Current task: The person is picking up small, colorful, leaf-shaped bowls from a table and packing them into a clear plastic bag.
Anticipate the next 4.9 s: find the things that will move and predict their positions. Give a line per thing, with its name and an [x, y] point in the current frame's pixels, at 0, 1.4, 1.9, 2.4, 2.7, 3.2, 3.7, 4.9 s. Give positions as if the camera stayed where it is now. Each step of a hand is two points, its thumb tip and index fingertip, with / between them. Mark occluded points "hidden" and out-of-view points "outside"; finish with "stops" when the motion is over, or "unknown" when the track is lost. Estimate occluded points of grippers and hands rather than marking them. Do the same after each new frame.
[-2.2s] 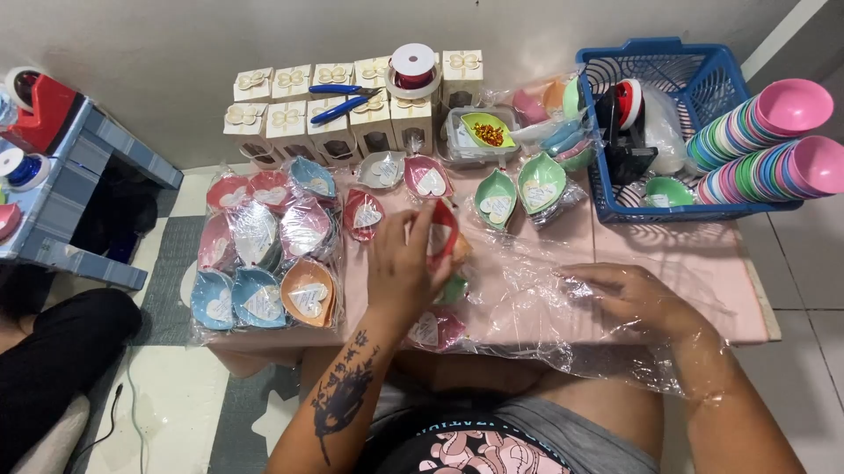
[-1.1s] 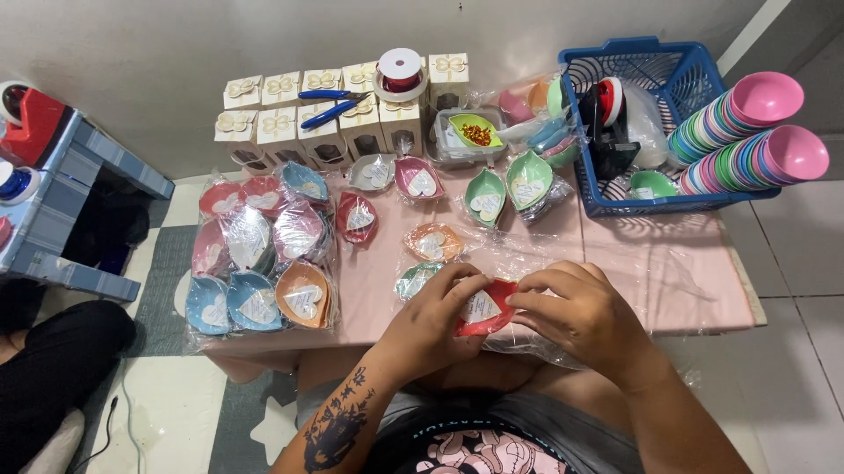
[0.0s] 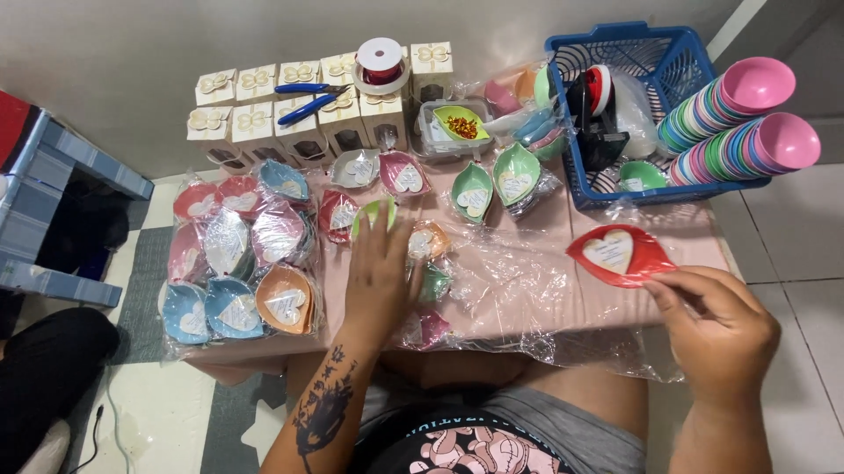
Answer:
red leaf-shaped bowl: [618, 254] [502, 293] [495, 273] [467, 266] [453, 258] [436, 246] [425, 246] [420, 241]
clear plastic bag: [534, 300] [537, 306] [525, 298] [520, 301] [516, 302] stops
left hand: [422, 261]/[409, 217] [454, 303]/[444, 257] [452, 299]/[439, 252] [454, 300]/[434, 246] [454, 302]/[442, 248] [456, 307]/[450, 254] [444, 304]/[438, 253] [453, 293]/[443, 240]
right hand: [651, 290]/[665, 279] [534, 304]/[534, 287] [528, 291]/[522, 274] [490, 300]/[489, 275] [480, 285]/[471, 261] [452, 273]/[449, 254] [456, 277]/[461, 253] [463, 276]/[447, 252]

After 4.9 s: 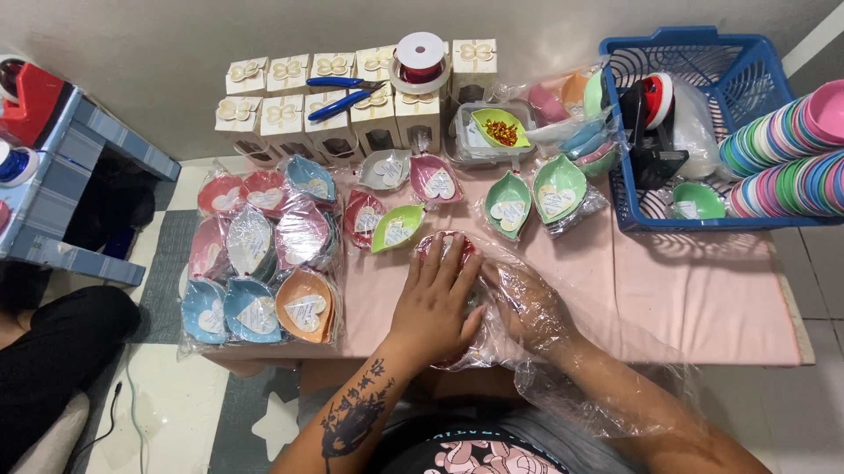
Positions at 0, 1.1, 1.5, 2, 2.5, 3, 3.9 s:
lime green leaf-shaped bowl: [397, 228] [399, 220] [405, 219] [525, 319] [564, 369] [800, 364] [518, 308]
clear plastic bag: [554, 336] [543, 340] [567, 354] [604, 343] [604, 343] [587, 333] [581, 344]
left hand: [483, 310]/[477, 254] [404, 248]/[402, 225] [406, 244]/[411, 246] [504, 341]/[515, 334] [534, 390]/[549, 377] [443, 304]/[451, 273] [445, 314]/[454, 280]
right hand: [495, 293]/[479, 266] [494, 280]/[484, 260] [542, 334]/[529, 303] outside [585, 413]/[586, 387] outside/[843, 398] [555, 330]/[547, 316]

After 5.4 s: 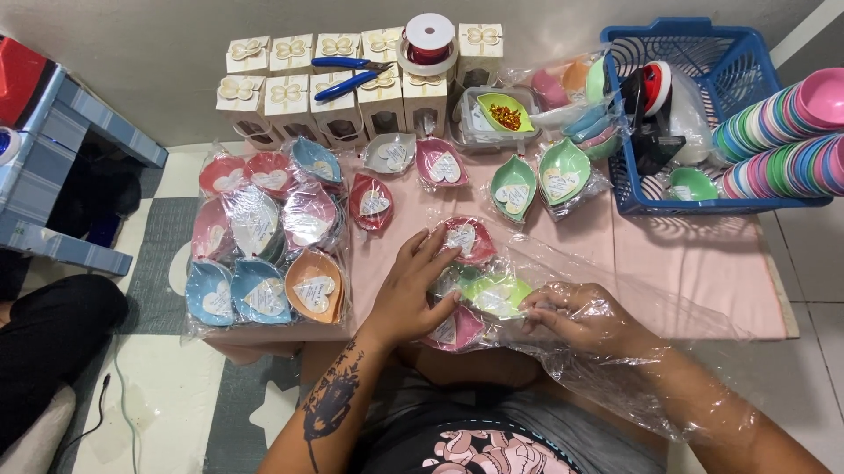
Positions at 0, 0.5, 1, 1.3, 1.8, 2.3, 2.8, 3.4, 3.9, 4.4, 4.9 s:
lime green leaf-shaped bowl: [498, 295] [483, 287] [473, 287] [479, 287] [482, 289] [479, 282] [483, 288] [468, 280] [459, 271] hidden hidden
clear plastic bag: [580, 329] [579, 328] [576, 328] [578, 328] [577, 325] [575, 324] [577, 323] [573, 323] [573, 322] [571, 316] [571, 312]
left hand: [458, 298]/[461, 251] [458, 298]/[460, 249] [458, 298]/[468, 269] [458, 298]/[469, 266] [462, 298]/[470, 266] [461, 295]/[472, 268] [461, 295]/[470, 262] [463, 299]/[469, 263] [465, 301]/[470, 252] [487, 285]/[484, 230] [487, 274]/[476, 235]
right hand: [534, 315]/[525, 319] [527, 309]/[521, 293] [501, 301]/[499, 288] [534, 282]/[514, 282] [500, 281]/[488, 257] [502, 261]/[489, 246] [516, 328]/[509, 305] [511, 307]/[503, 291] [484, 287]/[471, 278] [496, 288]/[481, 280] [500, 292]/[482, 276]

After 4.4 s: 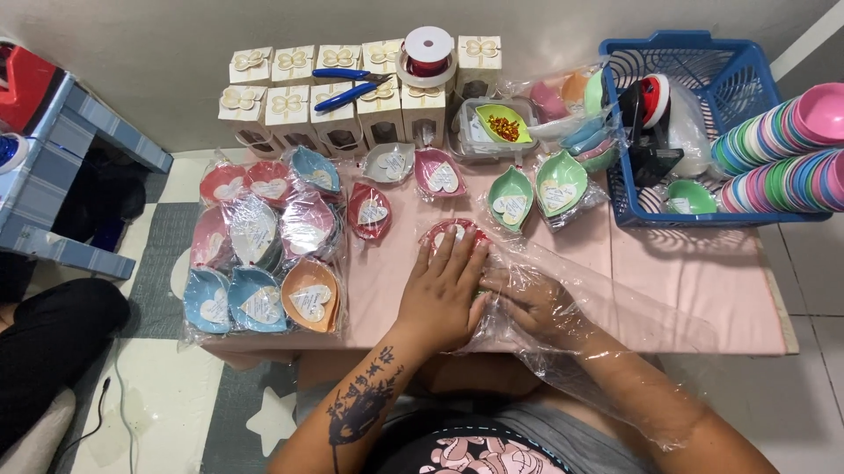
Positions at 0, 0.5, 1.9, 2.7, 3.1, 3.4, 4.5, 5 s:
red leaf-shaped bowl: [368, 211] [368, 211] [370, 206] [416, 205] [467, 253] [507, 277] [801, 356] [680, 368]
clear plastic bag: [570, 332] [570, 327] [565, 320] [570, 328] [585, 342] [605, 333] [590, 321] [585, 316]
left hand: [487, 298]/[484, 243] [486, 287]/[476, 247] [393, 233]/[400, 219] [421, 228]/[432, 223] [470, 279]/[485, 275] [504, 315]/[516, 306] [494, 301]/[454, 250] [483, 291]/[453, 246]
right hand: [496, 301]/[480, 292] [499, 305]/[481, 289] [505, 299]/[495, 298] [503, 300]/[495, 295] [556, 335]/[528, 310] [779, 372]/[792, 371] [796, 396]/outside [714, 394]/[705, 348]

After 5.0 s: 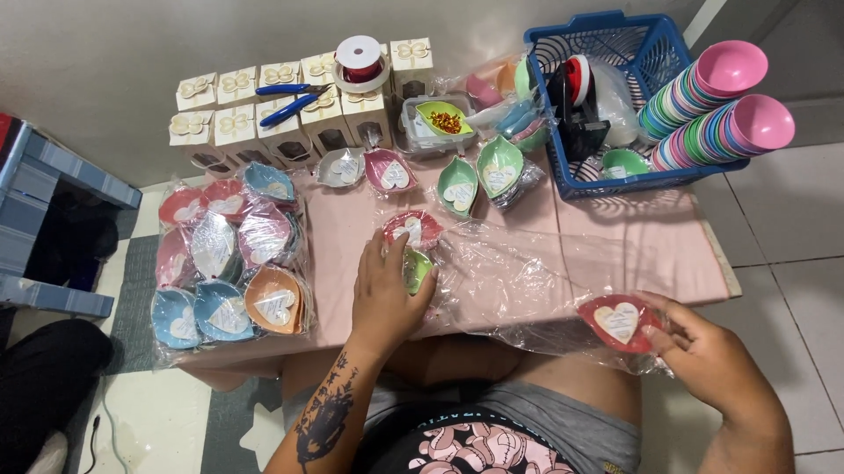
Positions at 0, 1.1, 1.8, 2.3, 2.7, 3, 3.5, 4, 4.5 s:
red leaf-shaped bowl: [621, 321] [484, 306] [450, 298] [443, 306] [448, 301] [452, 302] [446, 310] [432, 310] [416, 310]
clear plastic bag: [534, 287] [537, 301] [526, 306] [520, 311] stops
left hand: [433, 275]/[402, 237] [429, 332]/[417, 284] [431, 329]/[417, 279] [444, 335]/[439, 282] [450, 326]/[446, 278] [450, 326]/[448, 279] [455, 329]/[453, 280] [461, 325]/[458, 281] [389, 309]/[373, 269]
right hand: [657, 342]/[646, 301] [518, 302]/[510, 310] [471, 320]/[461, 300] [464, 332]/[453, 310] [470, 314]/[456, 277] [472, 315]/[464, 286] [455, 320]/[457, 307] [455, 319]/[456, 299] [444, 323]/[454, 308]

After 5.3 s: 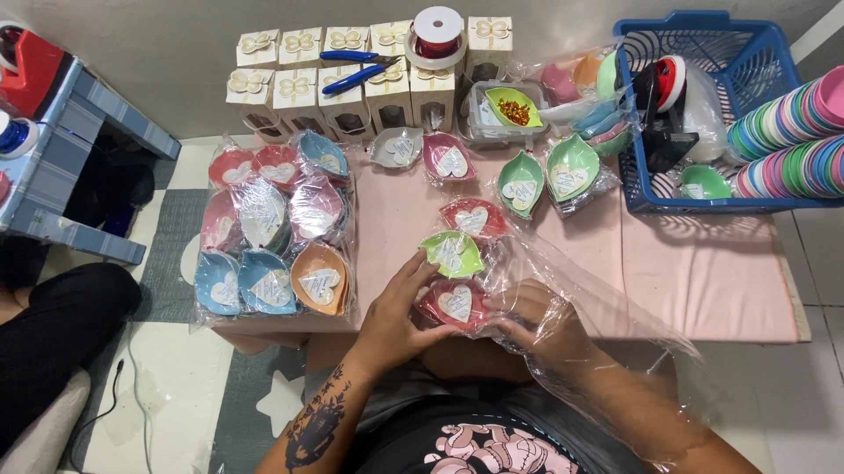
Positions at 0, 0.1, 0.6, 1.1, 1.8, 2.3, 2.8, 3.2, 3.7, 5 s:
left hand: [460, 333]/[439, 263] [459, 335]/[437, 264] [453, 339]/[436, 265] [452, 344]/[439, 268] [453, 320]/[444, 274] [451, 313]/[443, 273] [439, 294]/[444, 250] [449, 315]/[413, 265] [454, 323]/[422, 270] [486, 286]/[480, 236]
right hand: [489, 316]/[488, 299] [493, 329]/[481, 311] [468, 325]/[473, 311] [458, 334]/[452, 309] [472, 306]/[476, 278] [476, 290]/[486, 277] [519, 317]/[490, 304] [481, 329]/[481, 318] [460, 317]/[487, 327] [498, 274]/[515, 245]

